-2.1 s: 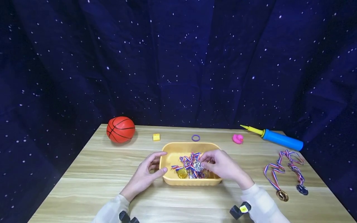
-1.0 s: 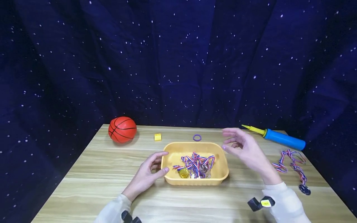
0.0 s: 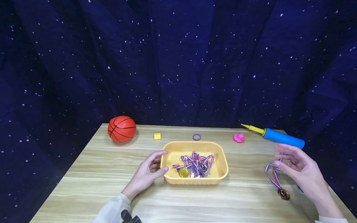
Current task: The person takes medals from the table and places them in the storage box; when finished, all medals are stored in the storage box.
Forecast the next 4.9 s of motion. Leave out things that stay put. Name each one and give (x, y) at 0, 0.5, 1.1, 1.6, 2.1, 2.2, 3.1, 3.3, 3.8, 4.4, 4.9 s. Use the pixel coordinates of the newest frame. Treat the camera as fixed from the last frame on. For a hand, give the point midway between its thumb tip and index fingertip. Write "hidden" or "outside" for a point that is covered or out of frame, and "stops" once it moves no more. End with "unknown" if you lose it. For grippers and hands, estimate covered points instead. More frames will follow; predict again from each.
bronze medal with striped ribbon: (284, 195) (284, 195) (284, 195) (279, 193) (279, 193) (279, 193) (275, 183) (273, 178) (280, 150) (277, 128) (269, 115)
right hand: (271, 153) (275, 171) (270, 183) (268, 188) (271, 190) (270, 190) (267, 180) (267, 174) (273, 149) (272, 126) (263, 114)

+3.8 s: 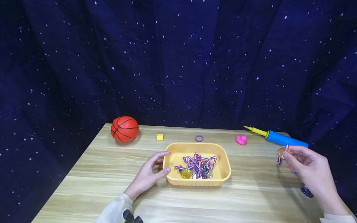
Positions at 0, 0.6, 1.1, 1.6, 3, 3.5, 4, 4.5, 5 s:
bronze medal with striped ribbon: (284, 153) (281, 130) (273, 117) (264, 104) (213, 134) (200, 156) (195, 164) (192, 171) (194, 174)
right hand: (277, 151) (275, 128) (267, 117) (258, 103) (210, 133) (197, 153) (193, 160) (192, 164) (193, 154)

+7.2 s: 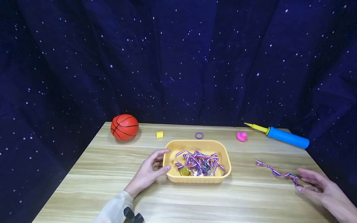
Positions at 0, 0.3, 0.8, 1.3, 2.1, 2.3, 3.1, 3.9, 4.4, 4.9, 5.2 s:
silver medal with twisted striped ribbon: (300, 188) (299, 188) (299, 190) (297, 188) (288, 185) (284, 180) (269, 166) (248, 143) (240, 124) (214, 123) (197, 130)
right hand: (290, 177) (288, 182) (288, 187) (285, 188) (279, 181) (277, 178) (265, 162) (242, 142) (235, 123) (210, 122) (194, 128)

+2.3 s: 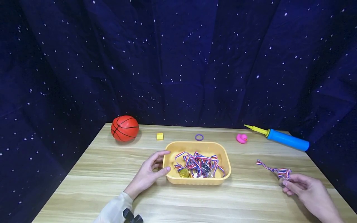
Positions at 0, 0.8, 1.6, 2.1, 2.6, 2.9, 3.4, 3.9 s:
silver medal with twisted striped ribbon: (283, 182) (269, 168) (248, 145) (239, 126) (213, 124) (197, 131) (192, 146) (195, 162)
right hand: (277, 180) (265, 164) (242, 144) (235, 125) (210, 123) (194, 130) (189, 143) (192, 157)

